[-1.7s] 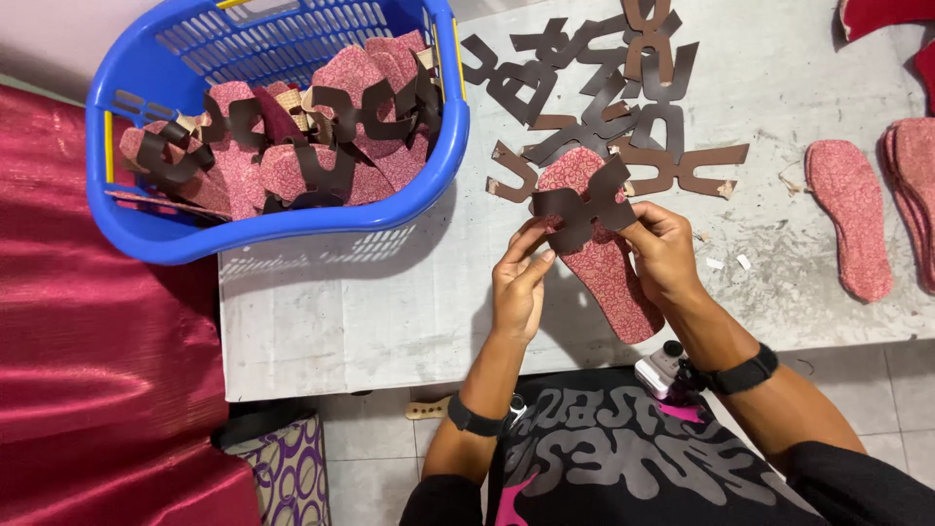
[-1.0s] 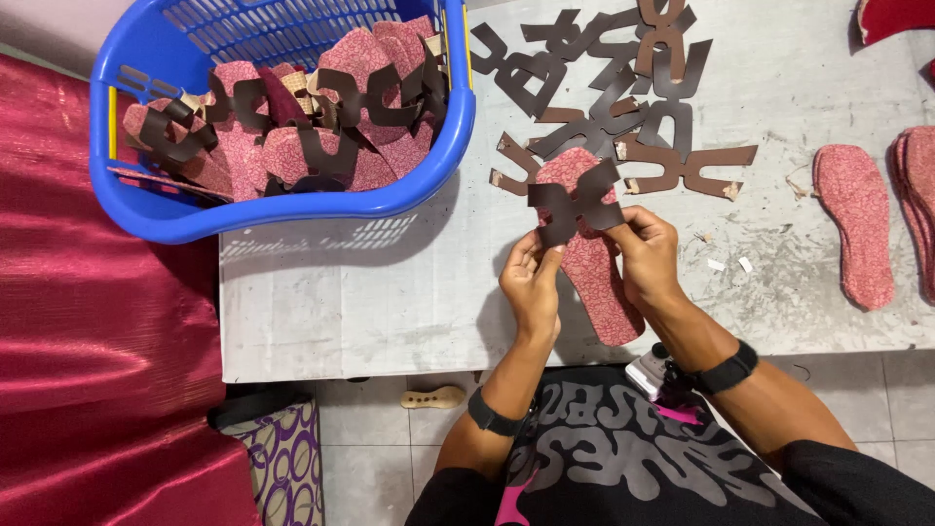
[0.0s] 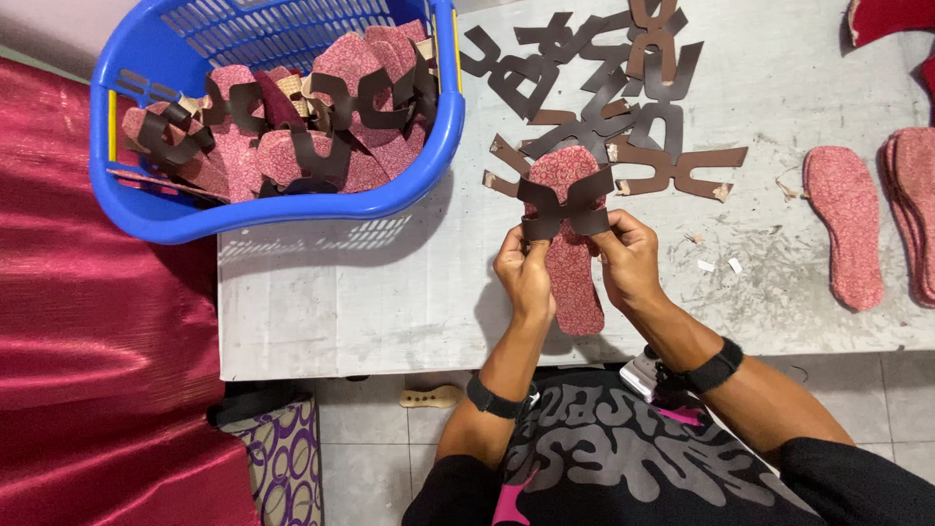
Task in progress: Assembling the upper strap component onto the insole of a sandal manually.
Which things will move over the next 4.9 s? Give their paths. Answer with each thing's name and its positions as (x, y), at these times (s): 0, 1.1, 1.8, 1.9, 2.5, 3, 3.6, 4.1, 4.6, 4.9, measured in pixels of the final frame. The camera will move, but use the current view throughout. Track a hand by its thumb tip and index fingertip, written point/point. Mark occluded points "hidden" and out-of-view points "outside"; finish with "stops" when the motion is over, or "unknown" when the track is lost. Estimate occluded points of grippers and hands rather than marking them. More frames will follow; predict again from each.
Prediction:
pink insole with dark brown strap: (568, 238) (601, 242) (608, 271) (609, 274) (609, 276) (609, 280) (611, 271) (597, 238) (587, 236) (578, 232)
left hand: (545, 231)/(541, 227) (572, 257)/(568, 236) (554, 235)/(541, 241) (550, 237)/(538, 243) (554, 251)/(563, 240) (564, 239)/(567, 235) (545, 209)/(557, 220) (554, 250)/(551, 236) (564, 240)/(560, 227) (551, 225)/(555, 221)
right hand: (591, 225)/(588, 229) (617, 224)/(608, 227) (614, 248)/(608, 256) (613, 250)/(607, 258) (606, 255)/(604, 260) (604, 259)/(602, 264) (608, 249)/(604, 256) (611, 216)/(603, 217) (600, 212)/(593, 217) (590, 212)/(585, 216)

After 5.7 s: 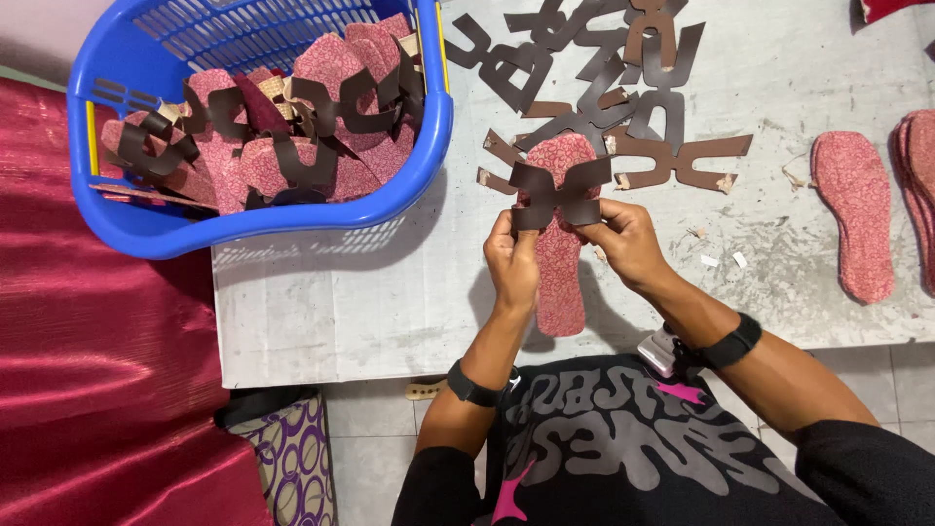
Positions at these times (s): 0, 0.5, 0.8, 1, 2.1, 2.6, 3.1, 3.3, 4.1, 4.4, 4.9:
pink insole with dark brown strap: (560, 231) (560, 230) (558, 226) (566, 212) (560, 254) (566, 261) (568, 263) (566, 264) (575, 289) (578, 287) (562, 274)
left hand: (534, 217)/(539, 216) (536, 215)/(538, 207) (533, 219)/(535, 213) (539, 208)/(540, 199) (517, 259)/(522, 249) (526, 267)/(532, 253) (527, 271)/(533, 261) (527, 271)/(532, 260) (502, 242)/(536, 244) (518, 256)/(537, 246) (503, 254)/(519, 236)
right hand: (578, 226)/(570, 224) (577, 216)/(568, 217) (571, 210)/(563, 209) (581, 197)/(576, 190) (563, 229)/(556, 235) (566, 235)/(562, 245) (569, 244)/(569, 249) (566, 239)/(563, 248) (568, 267)/(570, 274) (568, 267)/(567, 271) (553, 254)/(549, 259)

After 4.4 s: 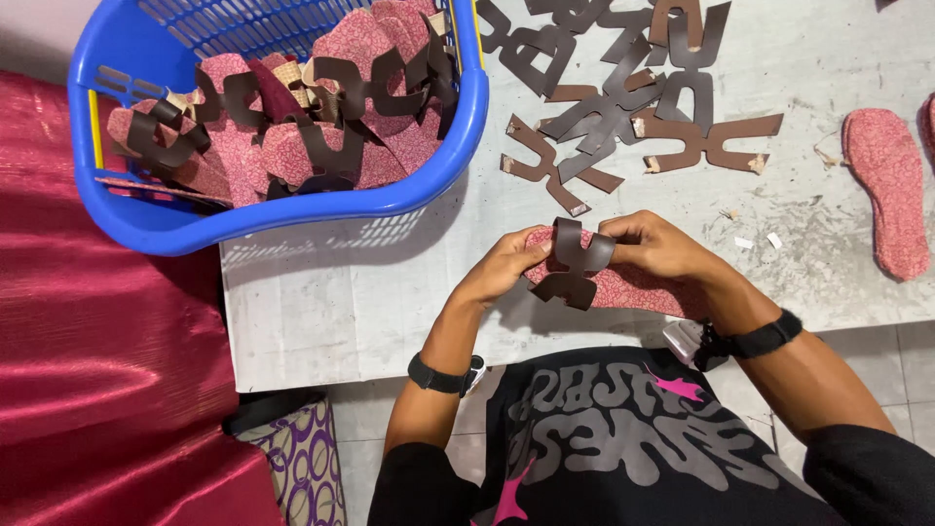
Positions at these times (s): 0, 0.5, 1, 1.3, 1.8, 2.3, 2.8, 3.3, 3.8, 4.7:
pink insole with dark brown strap: (611, 276) (596, 264) (481, 208) (363, 176) (190, 124) (279, 85) (350, 83) (354, 82) (357, 88) (366, 89)
left hand: (550, 245)/(567, 235) (536, 242)/(550, 224) (398, 236)/(407, 202) (295, 220)/(283, 180) (94, 175)/(90, 141) (217, 106)/(211, 89) (306, 83)/(293, 61) (329, 101)/(299, 67) (338, 105)/(314, 78) (339, 96)/(312, 67)
right hand: (600, 256)/(598, 261) (586, 243)/(581, 248) (484, 184)/(473, 183) (372, 151)/(364, 148) (162, 90)/(142, 79) (289, 54)/(265, 37) (376, 66)/(355, 53) (379, 68)/(367, 64) (376, 78)/(362, 68) (389, 71)/(377, 53)

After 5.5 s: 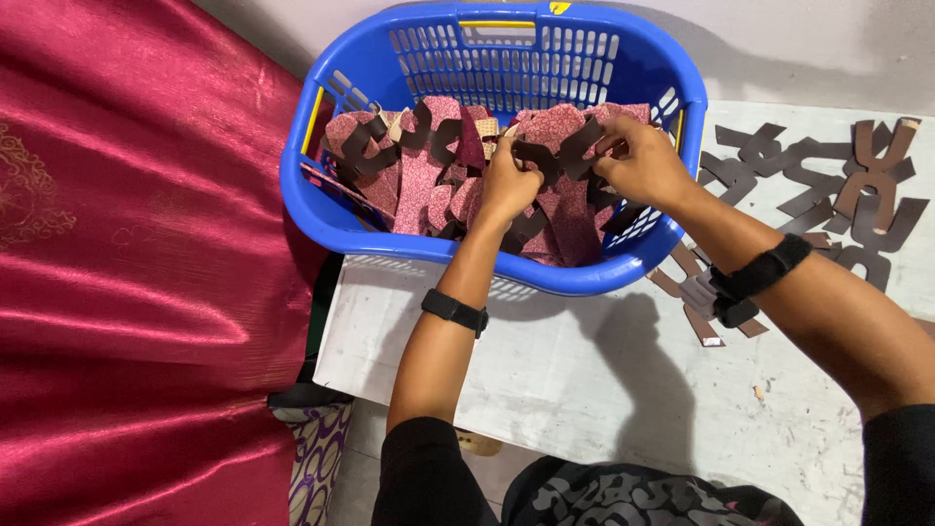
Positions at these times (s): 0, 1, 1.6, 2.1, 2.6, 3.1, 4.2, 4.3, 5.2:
left hand: (536, 174)/(521, 145) (531, 177)/(534, 156) (536, 191)/(532, 172) (534, 189)/(523, 158) (530, 194)/(532, 167) (531, 190)/(526, 150) (554, 173)/(553, 143) (555, 174)/(558, 145) (602, 223)/(610, 201)
right hand: (600, 166)/(600, 135) (589, 170)/(594, 156) (587, 176)/(595, 161) (607, 145)/(605, 124) (562, 145)/(564, 124) (563, 153)/(563, 140) (571, 123)/(580, 113) (579, 122)/(587, 113) (782, 251)/(779, 237)

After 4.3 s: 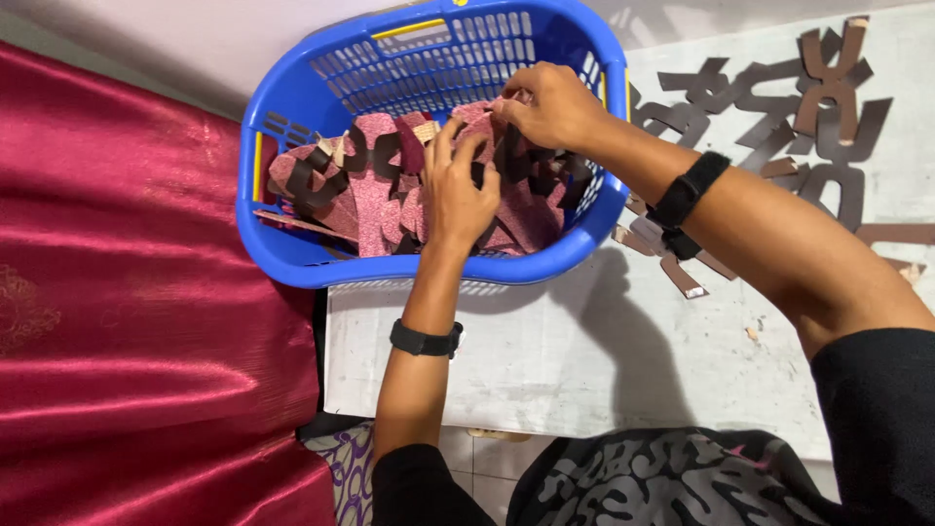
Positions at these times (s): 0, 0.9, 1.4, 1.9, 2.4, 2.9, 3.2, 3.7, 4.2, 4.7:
pink insole with dark brown strap: (511, 175) (481, 166) stops
pink patterned insole: hidden outside outside outside outside outside outside outside outside (914, 356)
left hand: (489, 167)/(483, 138) (536, 213)/(535, 189) (725, 286)/(734, 281) (886, 307)/(888, 301) (916, 324)/(914, 319) outside (912, 285)/(926, 301) (883, 284)/(897, 284) outside (905, 319)/(916, 309)
right hand: (499, 108)/(508, 94) (734, 190)/(729, 175) outside outside outside outside outside outside outside outside

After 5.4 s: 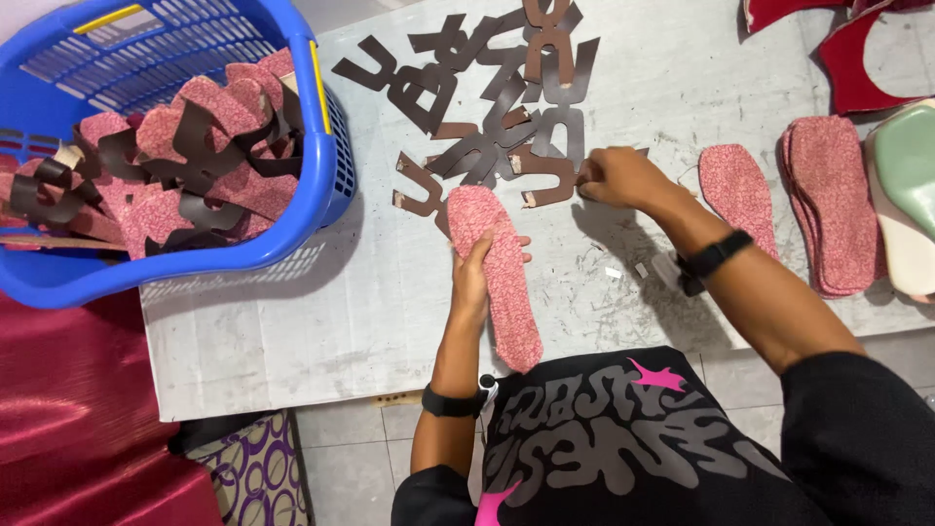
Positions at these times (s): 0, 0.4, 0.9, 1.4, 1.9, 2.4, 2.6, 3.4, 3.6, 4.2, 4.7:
pink patterned insole: (497, 275) (488, 284) (497, 284) (496, 290) (470, 295) (440, 278) (437, 273) (481, 275) (488, 273) (484, 294) (411, 287)
light brown H-shaped strap: (577, 177) (578, 183) (601, 200) (614, 210) (600, 209) stops
dark brown H-shaped strap: (437, 73) (437, 73) (437, 73) (437, 73) (437, 73) (437, 68) (439, 80) (530, 131) (551, 163) (513, 94) (490, 84)
left hand: (486, 230)/(504, 220) (481, 245)/(495, 238) (495, 249)/(505, 238) (497, 255)/(508, 246) (464, 264)/(473, 252) (431, 244)/(441, 240) (428, 239)/(441, 235) (476, 244)/(485, 230) (488, 241)/(499, 225) (482, 261)/(490, 247) (403, 254)/(418, 242)
right hand: (583, 186)/(591, 176) (568, 196)/(564, 162) (595, 191)/(604, 180) (613, 207)/(625, 173) (567, 135)/(568, 124) (440, 69)/(427, 58) (443, 73)/(429, 60) (538, 134)/(538, 131) (558, 168)/(556, 165) (521, 86)/(532, 49) (429, 116)/(431, 101)

